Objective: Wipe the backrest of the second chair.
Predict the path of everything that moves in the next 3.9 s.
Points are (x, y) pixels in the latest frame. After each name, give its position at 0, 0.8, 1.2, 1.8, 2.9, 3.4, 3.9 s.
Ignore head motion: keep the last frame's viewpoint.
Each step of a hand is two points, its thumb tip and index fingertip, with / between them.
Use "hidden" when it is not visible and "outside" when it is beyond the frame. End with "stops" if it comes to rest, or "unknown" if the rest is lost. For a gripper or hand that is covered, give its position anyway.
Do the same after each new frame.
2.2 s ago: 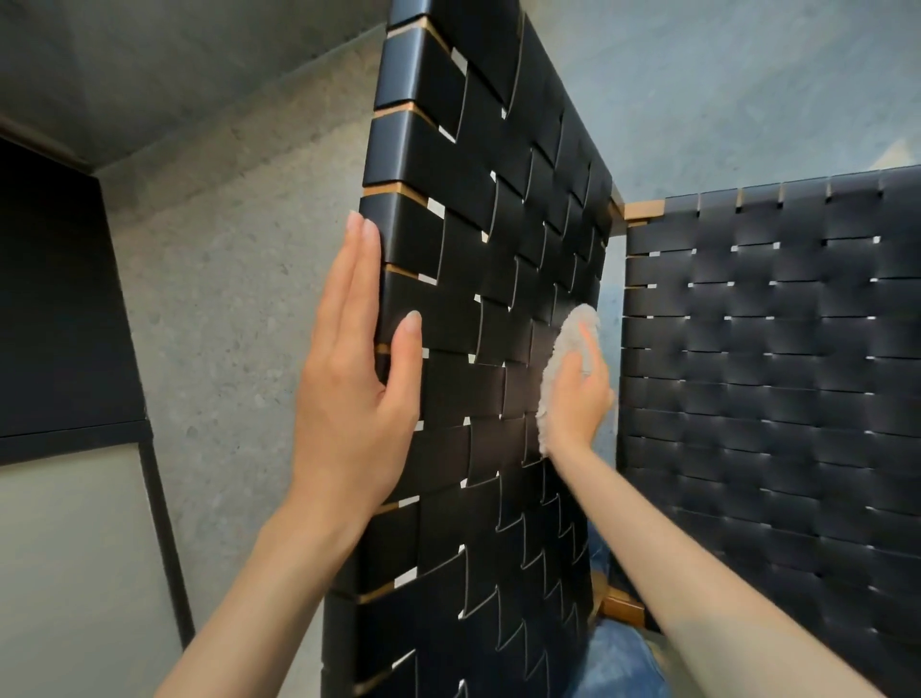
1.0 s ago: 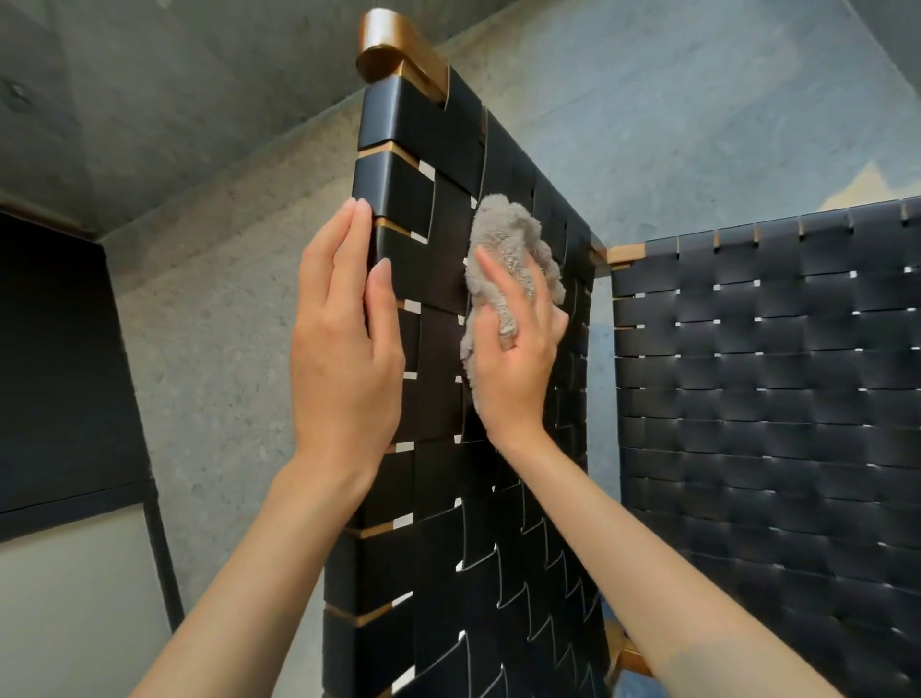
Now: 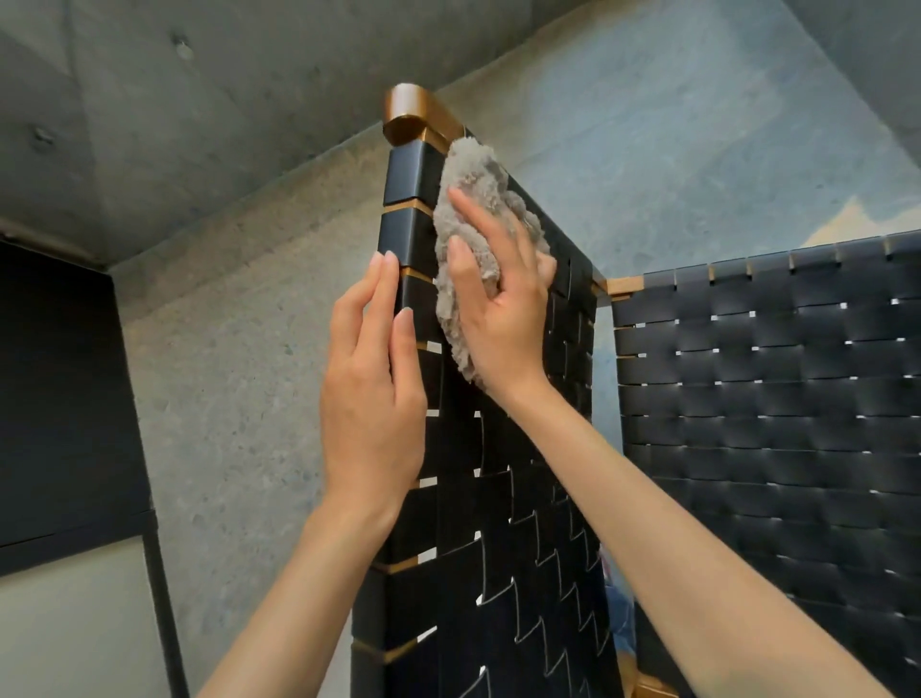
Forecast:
gray fluffy cleaning cloth: (478, 237) (544, 305) (446, 179) (571, 325) (583, 429) (605, 634) outside
left hand: (401, 312)/(384, 253) (399, 314)/(386, 254) (400, 312)/(387, 253) (467, 345)/(461, 271) (474, 393)/(472, 338) (476, 633)/(478, 574) outside
right hand: (460, 242)/(455, 199) (550, 297)/(545, 269) (431, 199)/(421, 146) (581, 301)/(586, 267) (578, 403)/(584, 388) (605, 608)/(606, 590) outside

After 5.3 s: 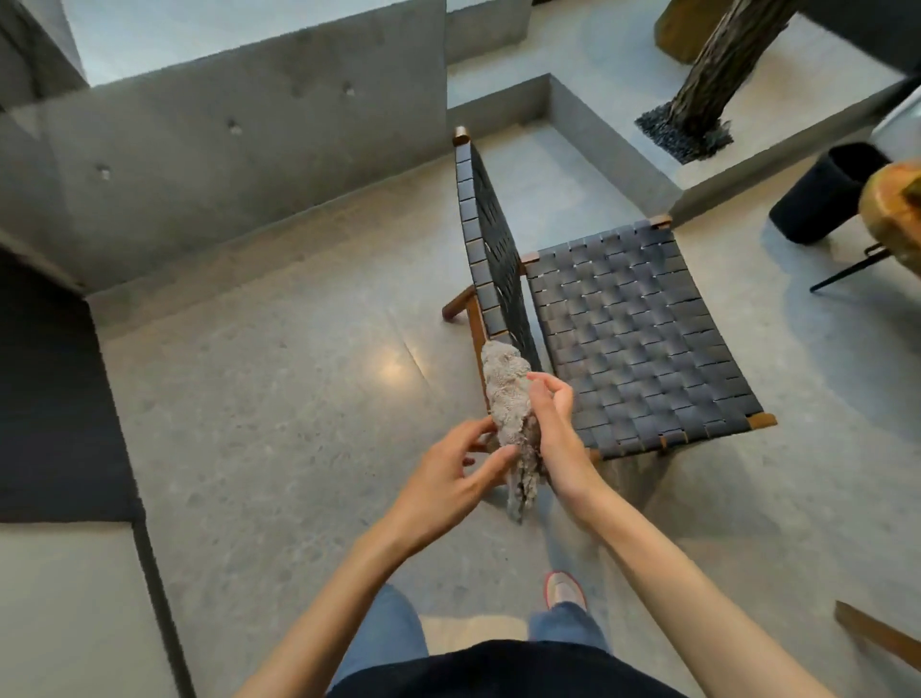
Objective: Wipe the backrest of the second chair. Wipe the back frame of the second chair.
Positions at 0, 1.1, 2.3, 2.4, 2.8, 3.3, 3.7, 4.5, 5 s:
gray fluffy cleaning cloth: (511, 414) (484, 306) (465, 299) (464, 299) (464, 299) (464, 299) (464, 299) (434, 248) (365, 106)
left hand: (516, 447)/(515, 419) (384, 140)/(387, 138) (462, 139)/(483, 125) (465, 128)/(482, 118) (418, 139)/(429, 139) (406, 189)/(417, 190) (422, 236)/(434, 235) (415, 220)/(429, 218) (360, 108)/(378, 107)
right hand: (530, 377)/(521, 371) (438, 165)/(454, 146) (456, 177)/(482, 162) (455, 179)/(482, 165) (423, 170)/(434, 162) (416, 227)/(424, 225) (444, 278)/(451, 277) (434, 251)/(435, 254) (375, 111)/(379, 110)

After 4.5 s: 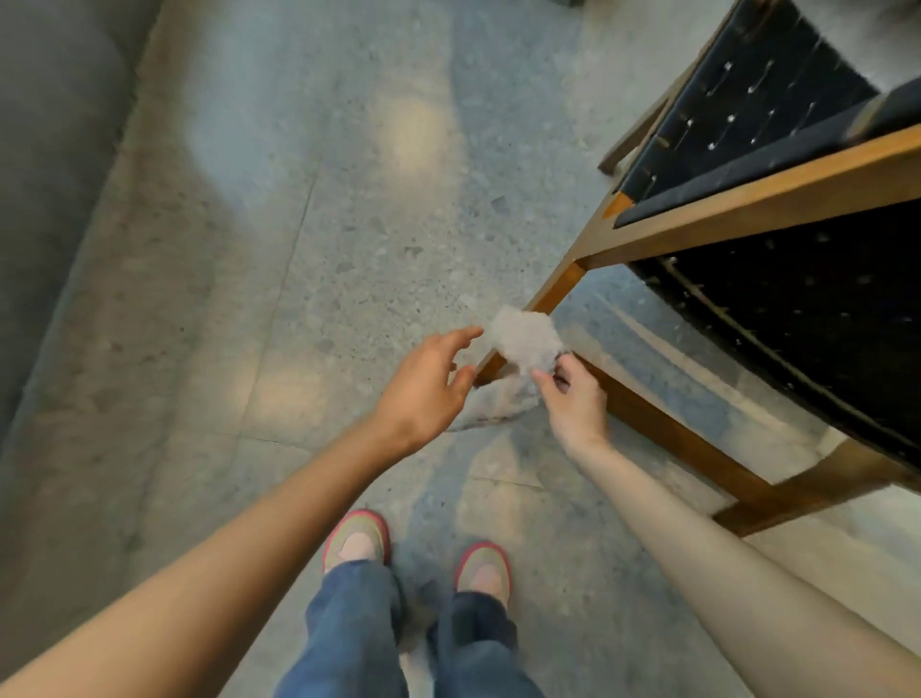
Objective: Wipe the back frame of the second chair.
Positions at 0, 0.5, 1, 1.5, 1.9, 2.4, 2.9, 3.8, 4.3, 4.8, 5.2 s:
gray fluffy cleaning cloth: (518, 360) hidden hidden outside outside outside outside outside outside outside outside

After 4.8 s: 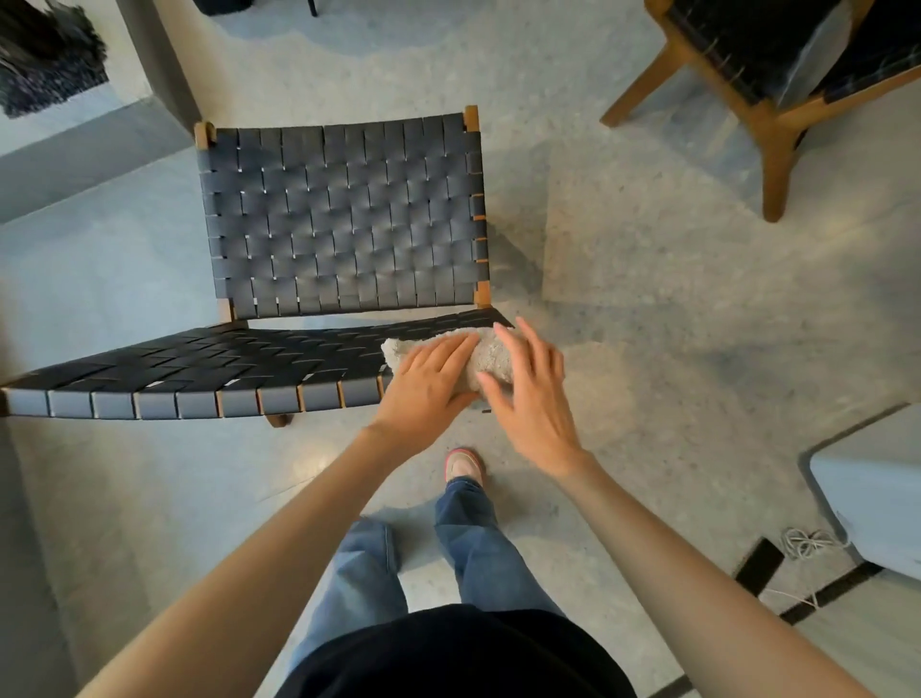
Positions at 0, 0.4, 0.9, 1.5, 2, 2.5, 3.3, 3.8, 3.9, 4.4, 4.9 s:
gray fluffy cleaning cloth: (472, 360) (476, 359) (474, 357) (476, 367) (406, 513) (260, 579) (366, 435) (376, 427) (379, 430) (401, 424) (434, 423)
left hand: (474, 394)/(470, 338) (463, 377)/(456, 333) (462, 373)/(457, 336) (448, 368)/(453, 343) (355, 492)/(345, 480) (271, 534)/(274, 546) (353, 421)/(354, 418) (369, 428)/(361, 430) (371, 427)/(363, 428) (381, 428)/(393, 412) (394, 415)/(407, 399)
right hand: (483, 370)/(498, 329) (499, 346)/(502, 352) (488, 349)/(498, 339) (494, 346)/(506, 347) (412, 470)/(420, 443) (295, 575)/(307, 523) (390, 415)/(390, 410) (389, 415)/(382, 413) (391, 420)/(385, 413) (410, 410)/(413, 403) (447, 413)/(452, 416)

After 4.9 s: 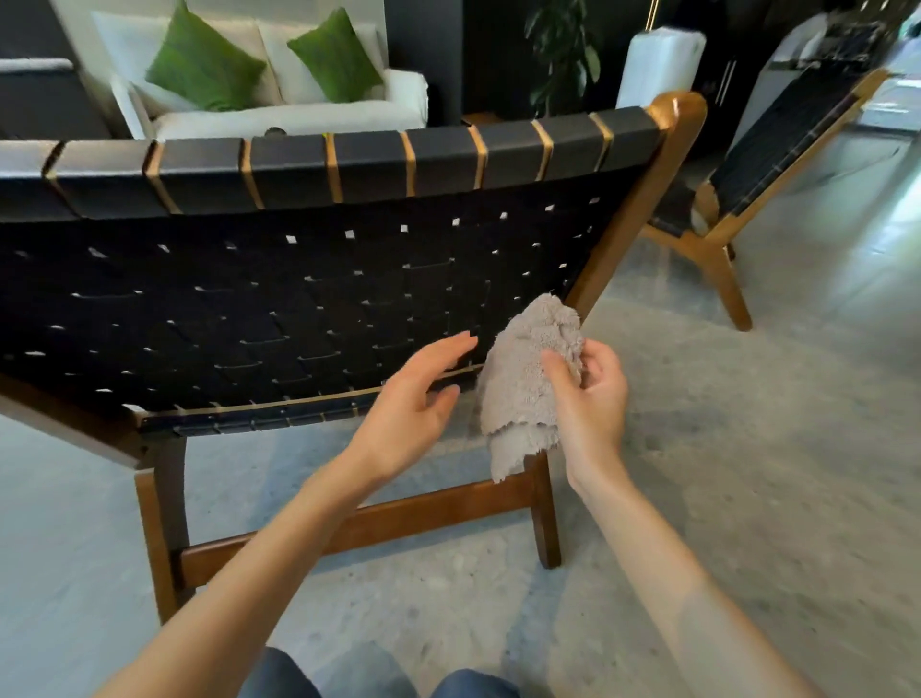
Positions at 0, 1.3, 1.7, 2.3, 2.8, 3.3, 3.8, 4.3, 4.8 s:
gray fluffy cleaning cloth: (527, 381) (546, 298) (584, 224) (539, 231) (530, 254) (539, 221) (495, 357) (496, 335) (479, 229)
left hand: (452, 387)/(477, 332) (401, 335)/(450, 278) (392, 346)/(441, 285) (392, 348)/(439, 290) (392, 351)/(435, 295) (382, 351)/(425, 295) (379, 376)/(413, 321) (364, 368)/(400, 304) (347, 351)/(380, 282)
right hand: (546, 350)/(562, 335) (525, 334)/(526, 287) (548, 254)/(540, 201) (543, 264)/(530, 201) (532, 271)/(529, 235) (547, 229)/(542, 190) (506, 396)/(488, 344) (530, 359)/(506, 318) (487, 248)/(491, 190)

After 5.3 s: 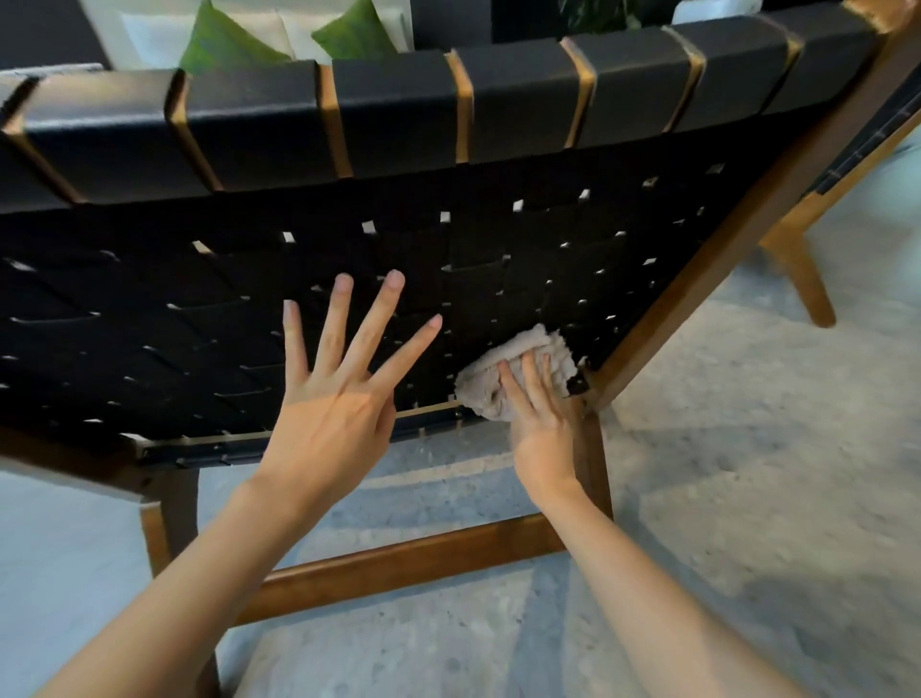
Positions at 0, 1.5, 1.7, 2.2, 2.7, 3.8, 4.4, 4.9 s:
gray fluffy cleaning cloth: (514, 373) (453, 409) (447, 413) (289, 274) (361, 361) (207, 287) (311, 402) (189, 440)
left hand: (375, 383)/(427, 305) (268, 369)/(289, 278) (260, 379)/(282, 279) (196, 400)/(195, 292) (173, 394)/(174, 289) outside outside outside
right hand: (531, 405)/(506, 362) (476, 483)/(441, 418) (478, 448)/(435, 389) (359, 301)/(284, 217) (394, 382)/(337, 342) (269, 312)/(134, 229) (343, 460)/(275, 402) (246, 472)/(158, 436)

